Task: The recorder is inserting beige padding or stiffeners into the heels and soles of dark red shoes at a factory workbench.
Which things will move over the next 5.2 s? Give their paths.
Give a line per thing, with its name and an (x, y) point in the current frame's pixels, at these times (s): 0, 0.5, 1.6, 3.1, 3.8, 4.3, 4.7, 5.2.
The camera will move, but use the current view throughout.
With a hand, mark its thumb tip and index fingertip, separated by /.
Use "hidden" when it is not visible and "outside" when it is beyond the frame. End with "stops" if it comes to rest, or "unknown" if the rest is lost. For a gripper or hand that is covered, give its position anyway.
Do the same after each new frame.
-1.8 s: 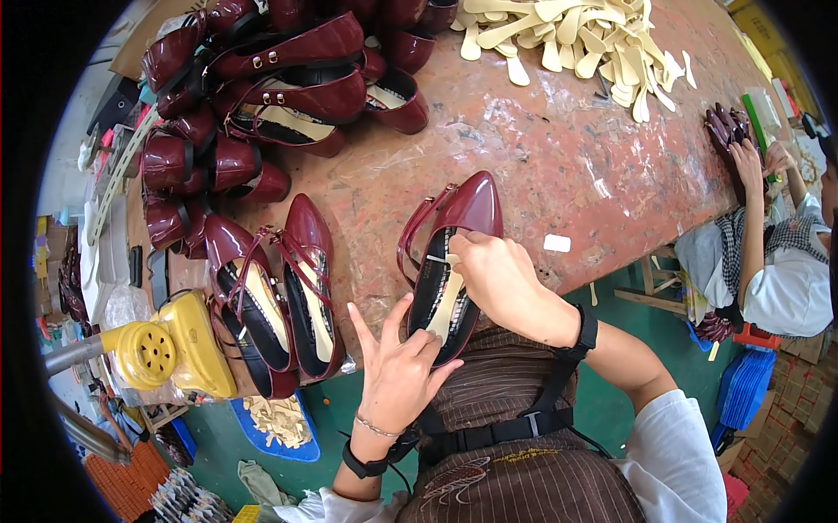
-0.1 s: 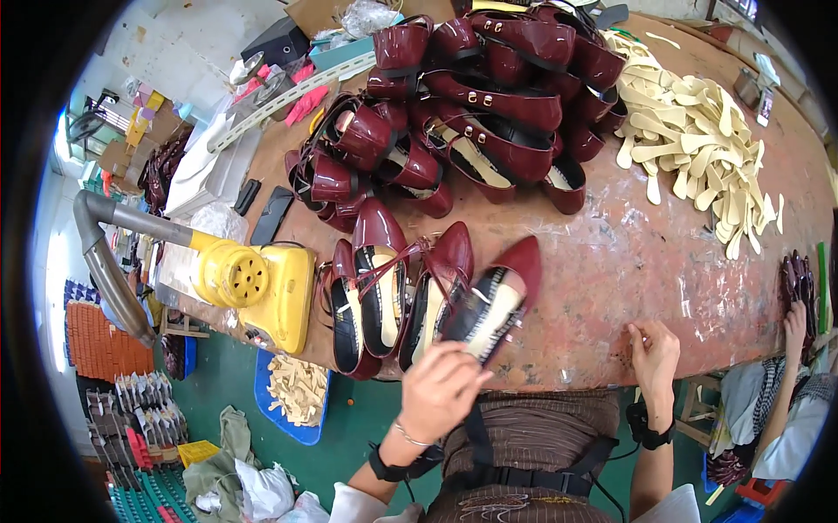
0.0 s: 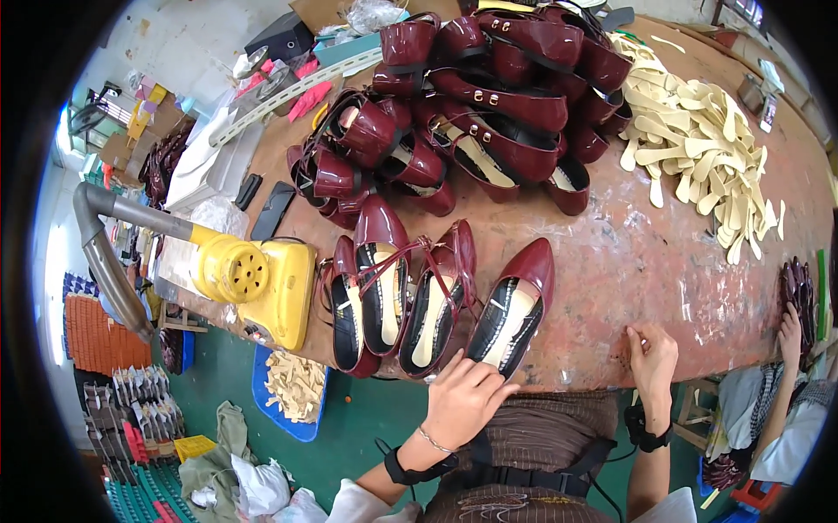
dark red strapped shoe: (513, 311) (510, 317) (497, 344) (400, 398) outside (564, 5) (584, 16) (584, 16)
bunch of dark red shoes: (393, 290) (392, 291) (405, 314) (337, 303) outside (469, 22) (485, 23) (501, 5)
beige insole pad: (508, 327) (505, 336) (487, 361) (385, 405) hidden hidden hidden hidden
left hand: (509, 386)/(496, 381) (429, 352)/(391, 330) (443, 388)/(427, 381) (328, 401)/(317, 384) outside outside/(471, 4) outside/(473, 1) (484, 322)/(487, 265)
right hand: (634, 330)/(635, 329) (633, 328)/(634, 329) (626, 322)/(633, 325) (620, 325)/(626, 325) (618, 322)/(624, 323) (612, 329)/(618, 329) stops

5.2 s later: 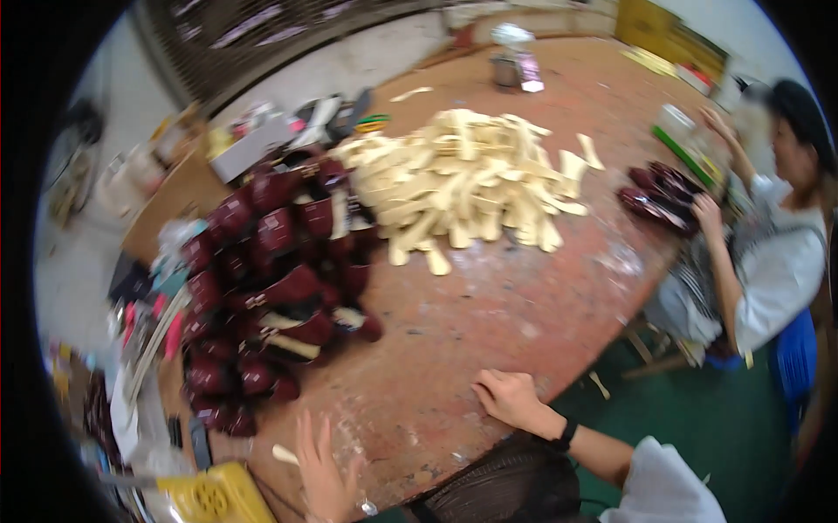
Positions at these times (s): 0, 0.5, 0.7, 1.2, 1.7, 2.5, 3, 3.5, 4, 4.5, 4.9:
bunch of three dark red shoes: (663, 197) (663, 197) (663, 197) (551, 294) (416, 395) (410, 406) stops
beige insole pad: hidden hidden hidden (441, 256) (441, 256) (441, 256) (446, 251) (461, 392) (446, 440) (461, 442) (465, 437)
left hand: (359, 457)/(329, 420) (399, 470)/(373, 454) (396, 473)/(372, 455) (398, 472)/(375, 453) (418, 463)/(377, 447) (365, 475)/(347, 458) (397, 461)/(384, 442) (452, 455)/(439, 432) (462, 470)/(456, 467) (462, 470)/(452, 450) (460, 471)/(449, 451)
right hand: (476, 387)/(481, 385) (467, 425)/(470, 419) (499, 404)/(497, 396) (603, 321)/(598, 309) (448, 449)/(454, 442) (463, 265)/(472, 262) (460, 262)/(466, 260) (479, 418)/(471, 409) (463, 447)/(448, 435) (485, 404)/(479, 400) (482, 403)/(471, 383)

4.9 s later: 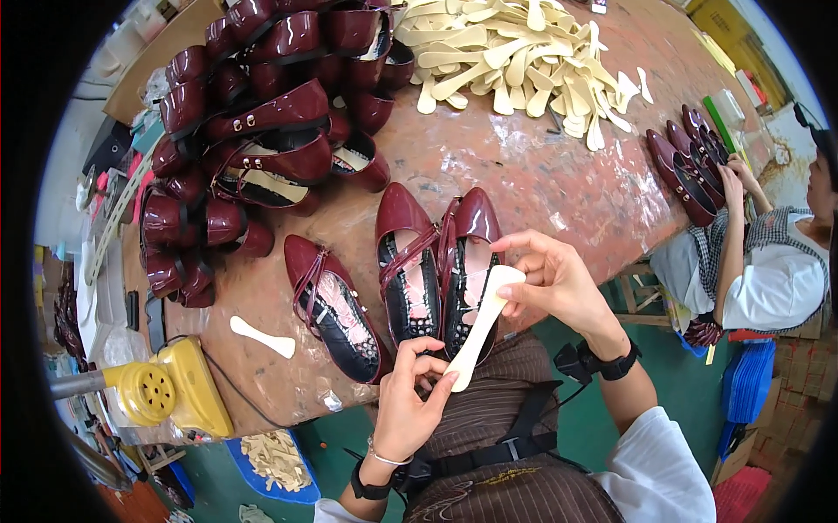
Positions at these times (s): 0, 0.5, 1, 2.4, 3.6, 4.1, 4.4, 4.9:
beige insole pad: (482, 327) (476, 315) (478, 308) (469, 305) (462, 324) stops
beige insole pad: hidden hidden hidden hidden hidden hidden (528, 98) (509, 254)
left hand: (454, 373)/(445, 345) (457, 380)/(453, 354) (459, 362)/(454, 328) (476, 377)/(460, 355) (415, 382)/(401, 366) (437, 369)/(427, 353) (423, 372)/(412, 357) (408, 365)/(399, 347)
right hand: (502, 287)/(491, 260) (506, 285)/(495, 280) (486, 276)/(483, 268) (473, 272)/(477, 266) (511, 104)/(518, 109) (519, 123)/(531, 116) (521, 107)/(529, 106) (526, 218)/(520, 204)

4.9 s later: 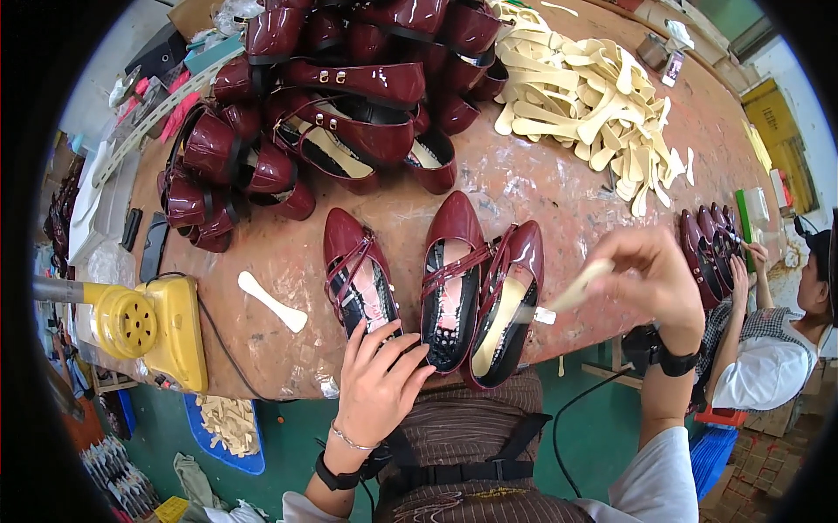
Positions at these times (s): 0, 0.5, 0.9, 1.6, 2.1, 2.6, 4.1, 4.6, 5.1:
beige insole pad: (566, 294) (464, 350) (466, 325) (456, 309) (453, 312) (453, 318) (441, 311) stops
beige insole pad: hidden hidden hidden hidden hidden hidden (552, 234) (405, 340) (435, 380)
left hand: (427, 371)/(424, 352) (456, 380)/(458, 351) (431, 373)/(449, 353) (454, 384)/(436, 353) (461, 383)/(443, 356) (454, 386)/(443, 360) (445, 375)/(437, 347) (438, 365)/(452, 359) (450, 414)/(454, 419)
right hand: (590, 267)/(588, 253) (495, 337)/(483, 322) (483, 291)/(471, 275) (469, 276)/(463, 273) (465, 276)/(463, 275) (451, 280)/(448, 263) (564, 264)/(560, 259) (474, 339)/(471, 331) (443, 354)/(428, 314)

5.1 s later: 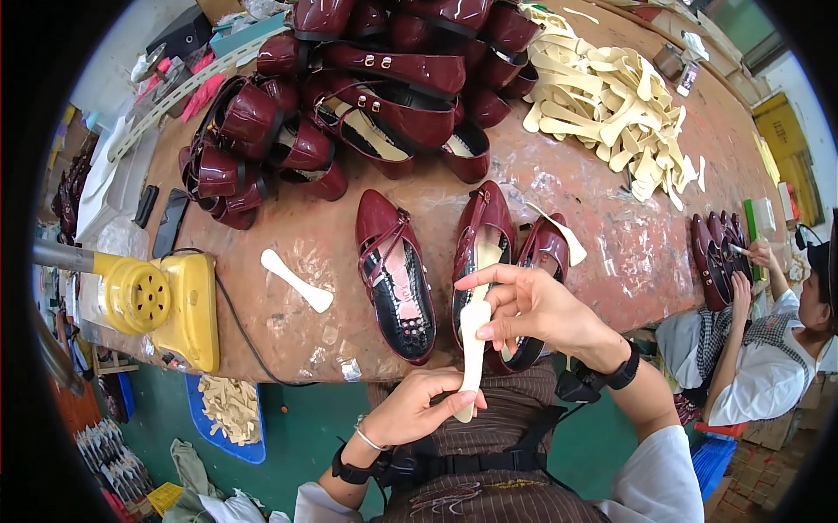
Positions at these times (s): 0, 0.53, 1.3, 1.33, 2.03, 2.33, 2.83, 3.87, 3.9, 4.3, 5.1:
beige insole pad: (526, 307) (526, 307) (526, 307) (526, 307) (526, 307) (526, 307) (526, 307) (526, 307) (526, 307) (526, 307) (507, 323)
beige insole pad: (486, 261) (486, 261) (486, 261) (486, 261) (486, 261) (486, 261) (486, 261) (486, 261) (486, 261) (486, 261) (479, 285)
beige insole pad: (473, 356) (451, 334) (409, 298) (409, 298) (406, 301) (406, 302) (407, 305) (398, 294) (398, 294) (398, 294) (386, 293)
beige insole pad: (563, 233) (563, 233) (563, 233) (563, 233) (563, 233) (563, 233) (563, 233) (563, 233) (563, 233) (545, 226) (575, 246)
left hand: (477, 396)/(479, 403) (430, 370)/(432, 355) (400, 357)/(407, 344) (400, 353)/(407, 341) (406, 346)/(408, 346) (404, 343)/(407, 344) (425, 356)/(406, 356) (442, 368)/(408, 339) (442, 367)/(408, 337) (503, 334)/(469, 301) (465, 333)/(458, 313)
right hand: (477, 332)/(460, 295) (483, 302)/(474, 293) (410, 258)/(406, 248) (408, 261)/(405, 251) (396, 261)/(398, 252) (394, 259)/(399, 251) (399, 263)/(397, 255) (421, 278)/(423, 269) (429, 266)/(432, 257) (557, 236)/(558, 229) (573, 264)/(581, 247)

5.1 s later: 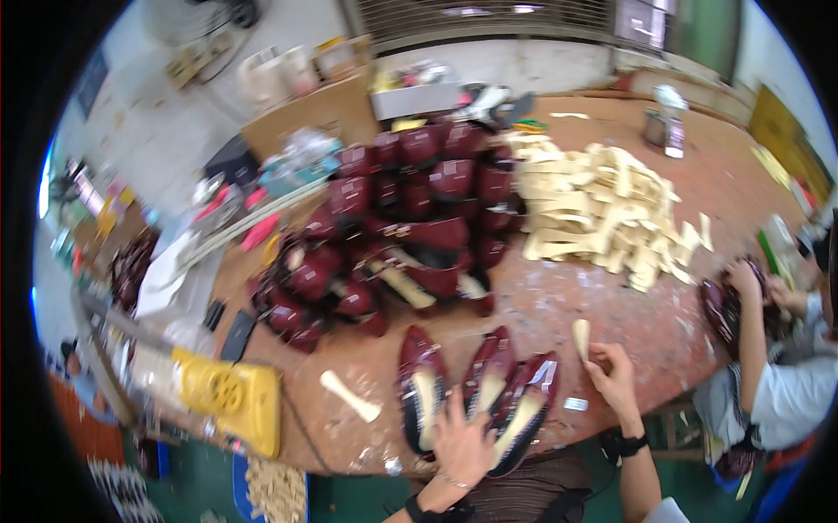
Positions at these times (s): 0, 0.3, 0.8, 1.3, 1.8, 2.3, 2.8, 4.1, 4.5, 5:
bunch of three dark red shoes: (481, 392) (448, 400) (320, 324) (262, 164) (314, 219) (304, 216) stops
bunch of three dark red shoes: (733, 307) (733, 307) (733, 307) (733, 307) (733, 307) (663, 323) (670, 322) (459, 407) stops
beige insole pad: (517, 424) (476, 435) hidden hidden hidden hidden hidden hidden hidden hidden
beige insole pad: (585, 350) (589, 355) (591, 357) (591, 357) (591, 357) (591, 357) (591, 357) (591, 356) (576, 397) (524, 445)
left hand: (492, 435)/(485, 420) (446, 436)/(434, 421) (312, 379)/(312, 344) (246, 159)/(254, 161) (300, 199)/(292, 224) (336, 339)/(314, 303) (433, 444)/(401, 409) (523, 479)/(525, 457) (492, 489)/(500, 474) (511, 473)/(513, 455)
right hand: (589, 365)/(594, 349) (594, 364)/(593, 350) (607, 360)/(603, 351) (608, 358)/(605, 348) (604, 366)/(601, 359) (684, 354)/(690, 335) (695, 353)/(700, 342) (606, 376)/(614, 368) (590, 400)/(587, 394) (537, 429)/(534, 422)

